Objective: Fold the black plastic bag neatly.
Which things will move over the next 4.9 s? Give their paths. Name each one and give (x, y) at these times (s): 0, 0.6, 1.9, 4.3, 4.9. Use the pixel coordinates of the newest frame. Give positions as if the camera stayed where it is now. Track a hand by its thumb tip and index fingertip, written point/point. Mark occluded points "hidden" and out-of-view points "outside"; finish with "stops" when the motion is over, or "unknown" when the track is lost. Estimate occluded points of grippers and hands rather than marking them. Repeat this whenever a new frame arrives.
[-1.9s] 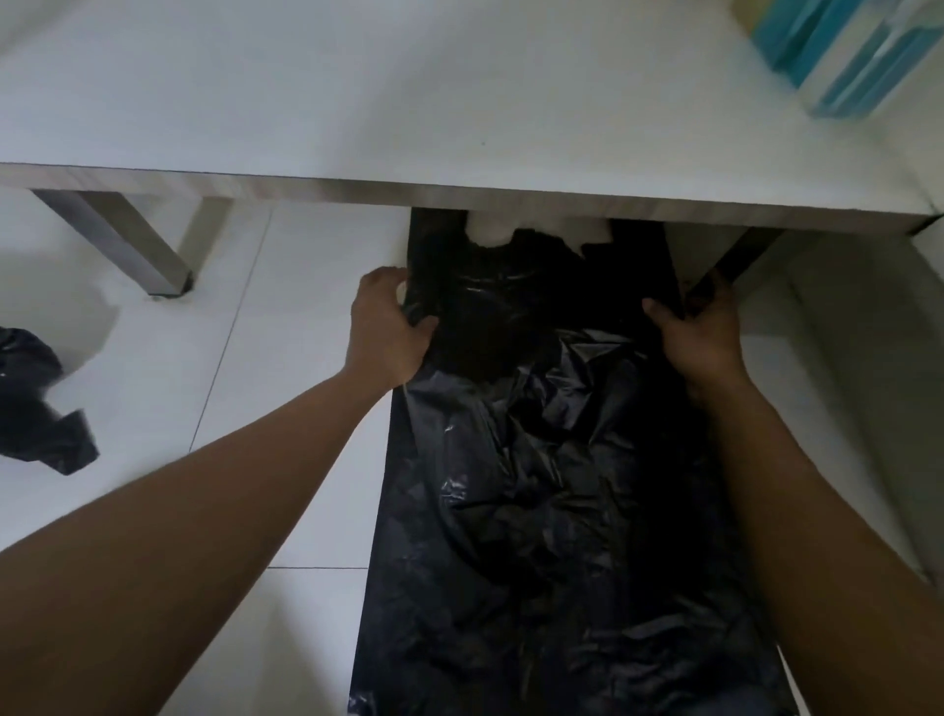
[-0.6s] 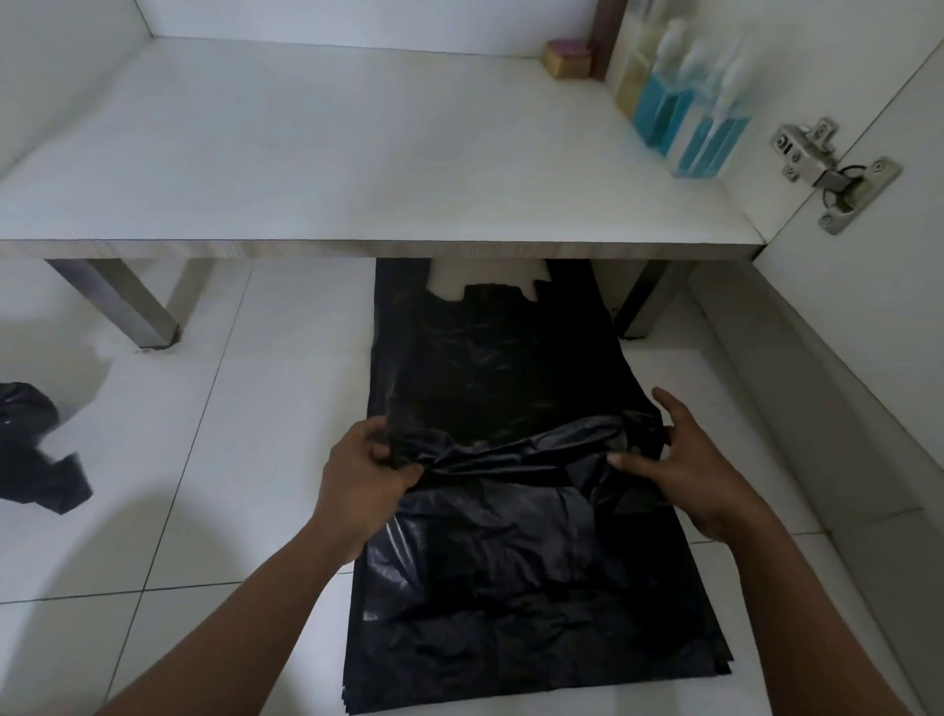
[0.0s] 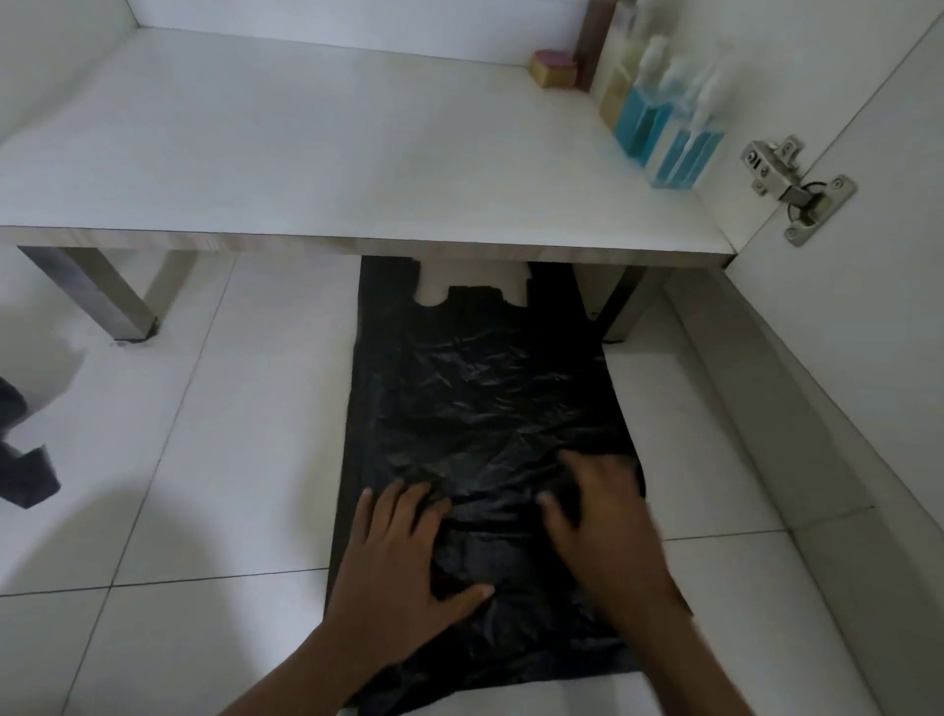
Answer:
left hand: (491, 583)/(446, 511) (477, 597)/(442, 503) (475, 515)/(445, 459) (461, 436)/(430, 387) (461, 435)/(428, 386)
right hand: (541, 492)/(560, 455) (590, 509)/(604, 483) (601, 431)/(608, 414) (510, 285)/(523, 278) (545, 278)/(553, 273)

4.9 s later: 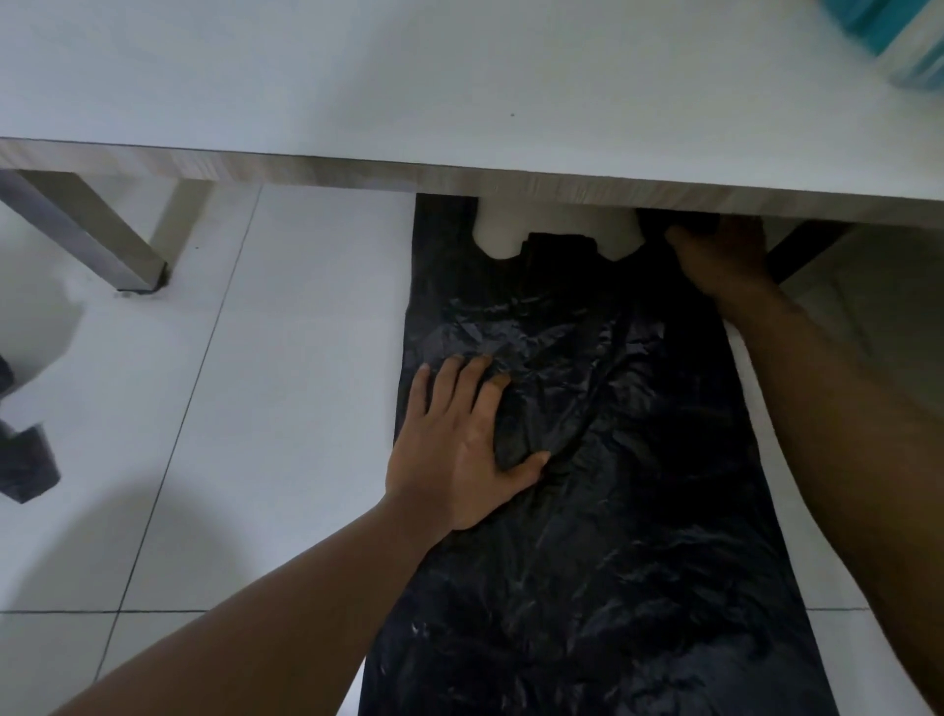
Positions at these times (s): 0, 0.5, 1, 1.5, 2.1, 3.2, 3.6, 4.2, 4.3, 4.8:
stack of flat black plastic bags: (583, 480) (582, 478) (578, 479) (559, 471) (564, 480) (568, 482) (569, 434) stops
crumpled black plastic bag: (22, 461) (22, 461) (22, 461) (22, 461) (22, 461) (22, 461) outside outside (67, 363) (297, 353)
left hand: (547, 449)/(501, 373) (547, 447)/(504, 374) (545, 451)/(503, 376) (480, 324)/(463, 277) (499, 412)/(477, 362) (362, 432)/(328, 376) outside (101, 329)/(199, 418) (94, 325)/(174, 363) (290, 319)/(342, 267)
right hand: (670, 230)/(679, 222) (687, 199)/(675, 210) (562, 300)/(569, 297) (557, 314)/(567, 294) (568, 338)/(566, 321) (517, 378)/(511, 368) (96, 440)/(84, 415) (237, 368)/(236, 348) (288, 395)/(294, 371) (482, 363)/(482, 321)

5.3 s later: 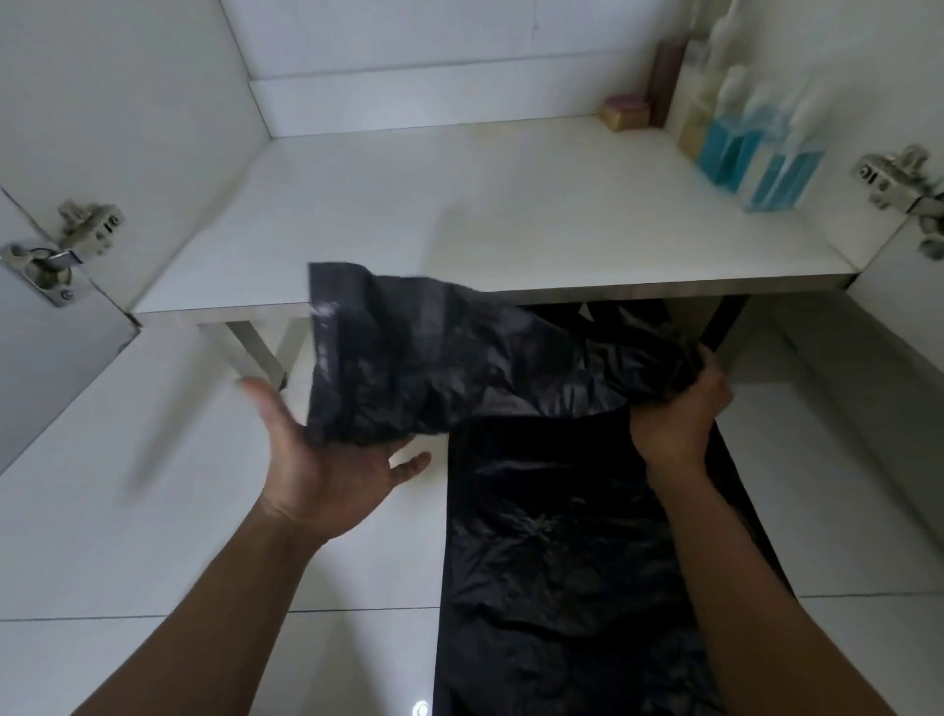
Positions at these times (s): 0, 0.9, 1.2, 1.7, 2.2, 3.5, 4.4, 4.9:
stack of flat black plastic bags: (583, 524) (583, 524) (583, 524) (583, 524) (583, 524) (604, 510) (589, 508) (605, 501)
crumpled black plastic bag: (487, 357) (542, 458) (563, 453) (601, 502) (599, 512) (603, 502) (589, 502) (608, 504)
left hand: (292, 360)/(400, 349) (466, 496)/(471, 475) (436, 477)/(446, 486) (472, 574)/(460, 590) (506, 591)/(442, 544) (559, 568)/(533, 524) (563, 493)/(534, 456) (568, 513)/(531, 440)
right hand: (642, 384)/(671, 369) (603, 391)/(627, 401) (656, 449)/(689, 406) (735, 571)/(793, 485) (744, 576)/(778, 531) (568, 528)/(564, 512) (569, 454)/(561, 443) (593, 327)/(609, 319)

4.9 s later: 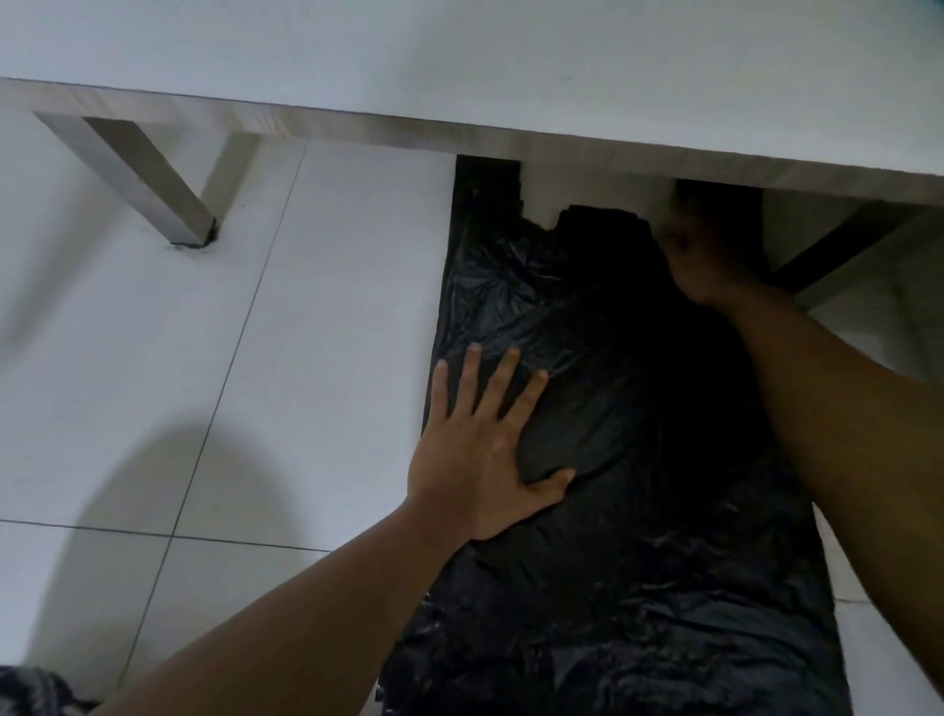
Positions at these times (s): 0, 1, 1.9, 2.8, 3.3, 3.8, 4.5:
stack of flat black plastic bags: (619, 458) (603, 458) (603, 483) (558, 486) stops
crumpled black plastic bag: (619, 458) (607, 459) (596, 472) (553, 480) stops
left hand: (572, 469)/(541, 368) (565, 464)/(521, 361) (460, 398)/(428, 397) (468, 247)/(432, 199) unknown
right hand: (653, 221)/(670, 213) (517, 175)/(528, 180) (743, 447)/(739, 442) (691, 273)/(697, 237) unknown

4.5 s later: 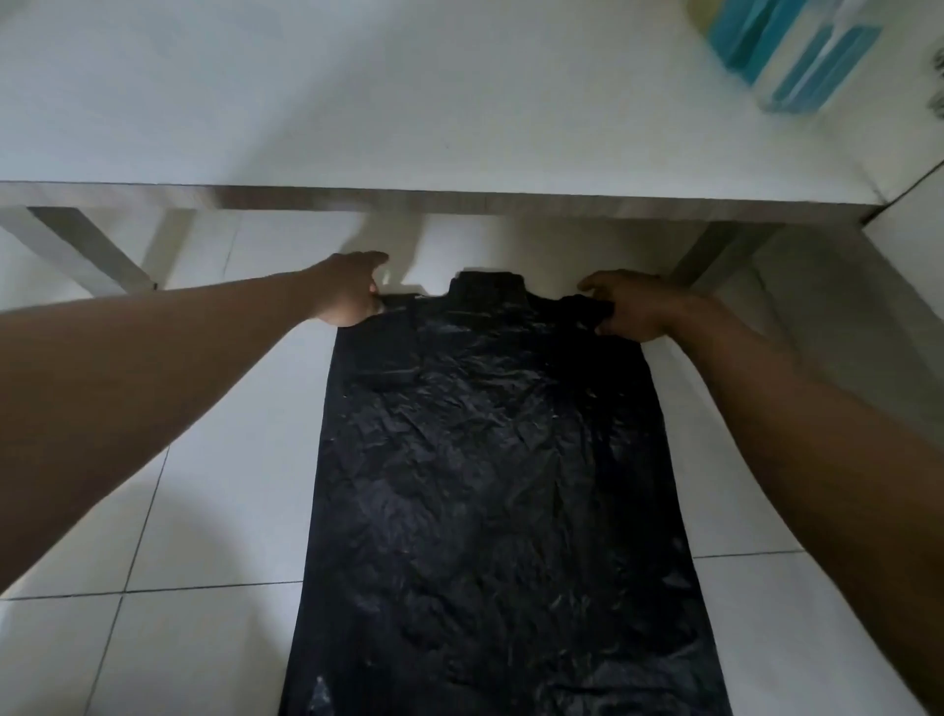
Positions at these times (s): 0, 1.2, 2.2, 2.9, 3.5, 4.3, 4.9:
stack of flat black plastic bags: (499, 495) (506, 512) (507, 505) (509, 490) (490, 453) (492, 437) (496, 440)
crumpled black plastic bag: (499, 495) (506, 512) (507, 505) (509, 498) (490, 491) (479, 493) (495, 489)
left hand: (384, 307)/(385, 255) (422, 433)/(389, 398) (462, 393)/(442, 330) (368, 318)/(384, 305) (385, 440)/(383, 403) (450, 381)/(445, 329) (456, 382)/(447, 331)
right hand: (592, 328)/(582, 286) (566, 434)/(607, 404) (557, 336)/(574, 299) (584, 312)/(568, 306) (585, 441)/(596, 424) (459, 368)/(457, 327) (590, 354)/(605, 318)

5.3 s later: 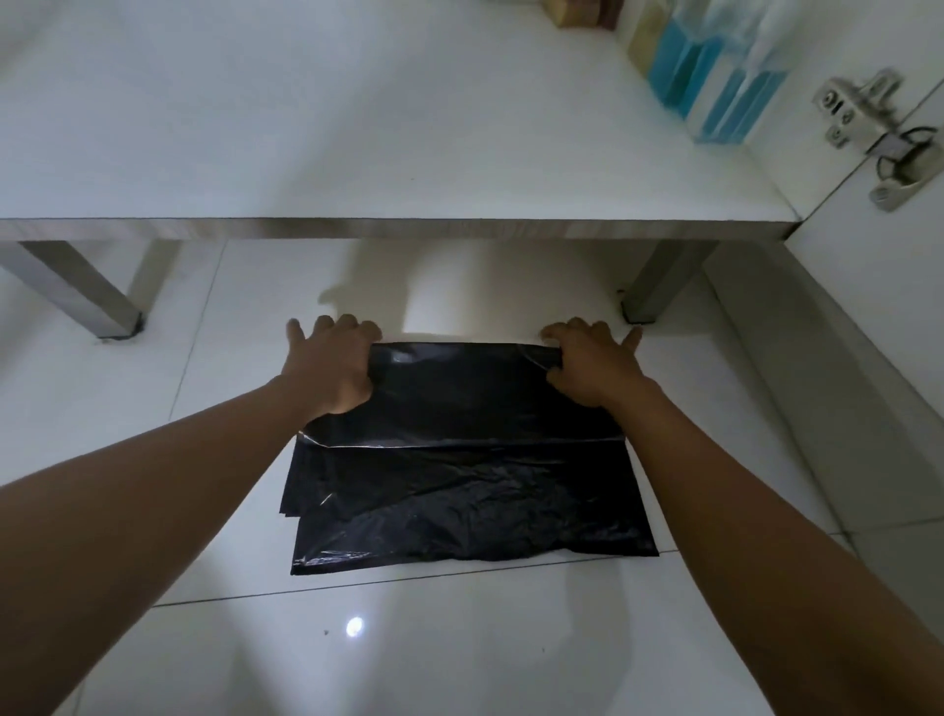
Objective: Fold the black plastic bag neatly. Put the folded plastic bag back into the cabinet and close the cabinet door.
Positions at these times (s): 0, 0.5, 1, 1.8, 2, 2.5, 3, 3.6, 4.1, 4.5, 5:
stack of flat black plastic bags: (469, 450) (455, 402) (453, 440) (450, 435) (449, 437) (447, 440) (408, 441) (109, 240) outside outside outside
crumpled black plastic bag: (469, 495) (456, 439) hidden hidden hidden hidden hidden hidden hidden hidden hidden
left hand: (366, 379)/(376, 335) (337, 356)/(341, 334) (396, 462)/(354, 441) (422, 438)/(412, 388) (420, 436)/(413, 386) (325, 411)/(313, 344) (276, 468)/(264, 421) (154, 421)/(150, 407) outside outside outside
right hand: (550, 369)/(544, 335) (567, 359)/(564, 342) (526, 427)/(544, 450) (442, 416)/(457, 369) (480, 409)/(507, 364) (566, 426)/(602, 398) (541, 402)/(540, 378) outside (71, 74)/(94, 61) (54, 174)/(43, 153) (101, 112)/(57, 26)

